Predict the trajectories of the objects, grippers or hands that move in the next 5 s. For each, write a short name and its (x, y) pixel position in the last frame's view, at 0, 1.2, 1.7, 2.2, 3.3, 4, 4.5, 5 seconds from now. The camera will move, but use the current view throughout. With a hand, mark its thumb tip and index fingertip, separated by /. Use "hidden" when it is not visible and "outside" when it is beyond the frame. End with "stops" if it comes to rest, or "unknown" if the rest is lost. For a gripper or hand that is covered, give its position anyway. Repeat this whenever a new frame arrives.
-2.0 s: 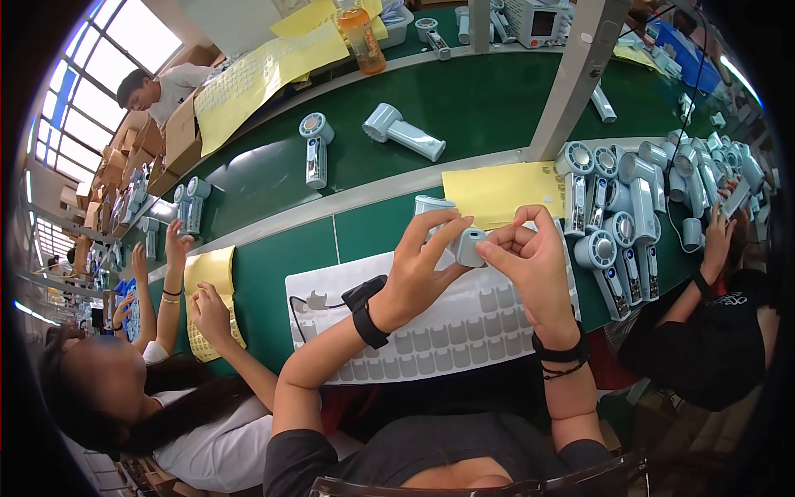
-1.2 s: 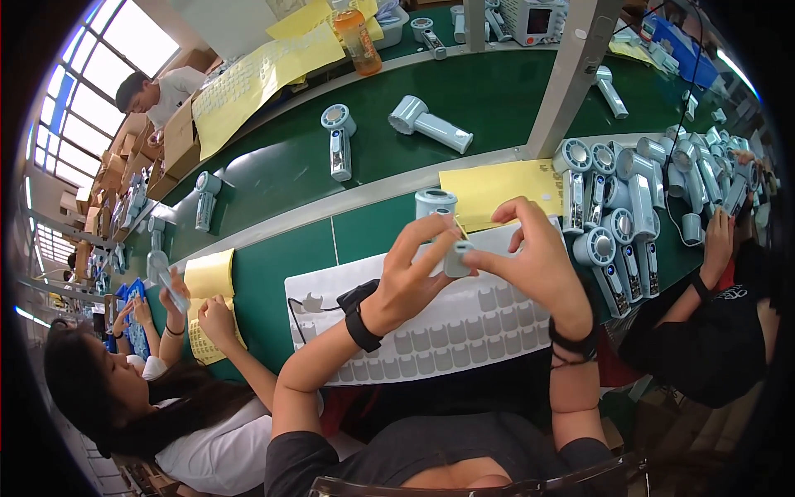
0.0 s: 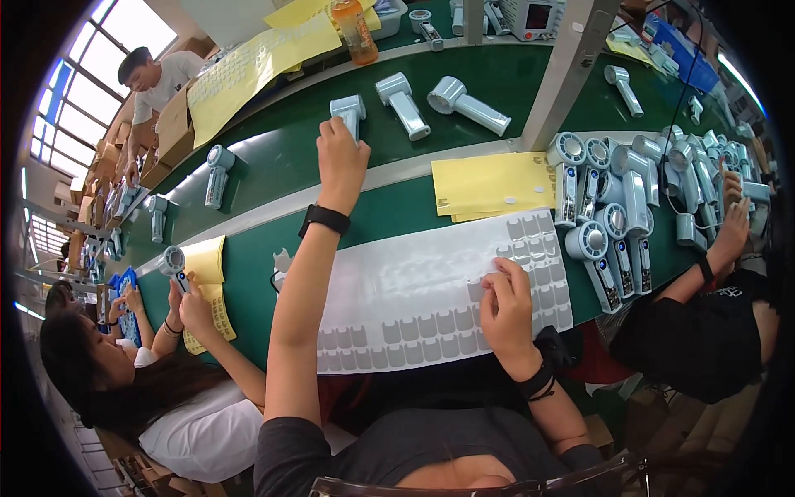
light blue handheld fan: (349, 121) (444, 197) (443, 199) (441, 198) (427, 127) (409, 104) stops
light blue handheld fan: (217, 175) (217, 175) (217, 175) (217, 175) (217, 175) (315, 120) (343, 144) (412, 220)
small grey sticker: (476, 291) (482, 253) (467, 222) (468, 221) (459, 158) hidden hidden hidden
small grey sticker: hidden hidden hidden hidden hidden (497, 283) (501, 281) (459, 238)
left hand: (363, 142)/(339, 116) (455, 236)/(465, 189) (452, 235)/(467, 194) (457, 237)/(469, 196) (434, 164)/(459, 141) (334, 147)/(317, 113) (357, 144)/(336, 125) (448, 241)/(434, 205)
right hand: (490, 288)/(487, 276) (487, 259)/(504, 239) (473, 222)/(502, 197) (474, 222)/(506, 199) (505, 244)/(498, 227) (513, 286)/(506, 277) (503, 282)/(507, 279) (468, 235)/(490, 207)

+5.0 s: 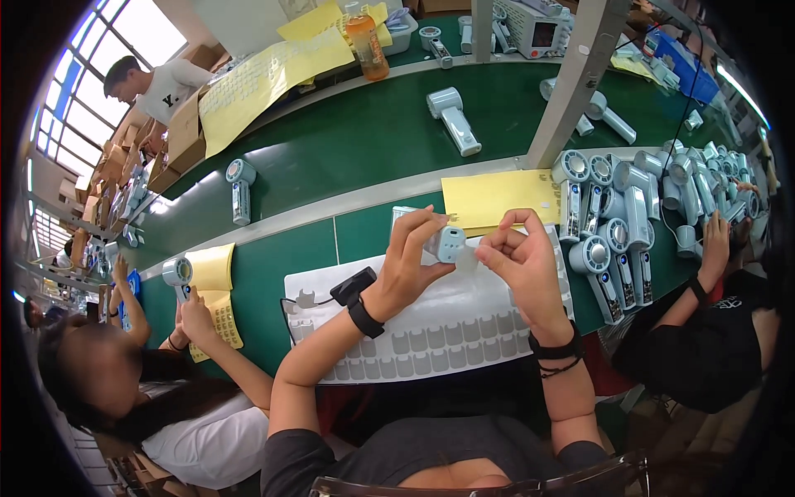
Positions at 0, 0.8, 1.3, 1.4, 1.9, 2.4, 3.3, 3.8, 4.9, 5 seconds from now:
light blue handheld fan: (429, 235) (428, 233) (428, 232) (428, 232) (448, 225) (391, 125) (468, 116) stops
light blue handheld fan: (240, 190) (240, 190) (240, 190) (240, 190) (240, 190) (240, 190) (329, 155) (455, 224) (445, 224) (445, 225)
small grey sticker: (468, 253) (451, 251) (450, 251) (451, 251) (456, 261) hidden hidden hidden hidden hidden
small grey sticker: hidden hidden hidden hidden hidden (511, 272) (518, 275) (478, 270) (457, 251) (457, 251)
right hand: (477, 250)/(498, 223) (462, 246)/(488, 225) (462, 246)/(487, 227) (461, 245)/(487, 227) (475, 233)/(476, 224) (533, 276)/(525, 264) (526, 271)/(531, 268) (489, 265)/(508, 242) (463, 250)/(496, 229) (463, 250)/(496, 229)

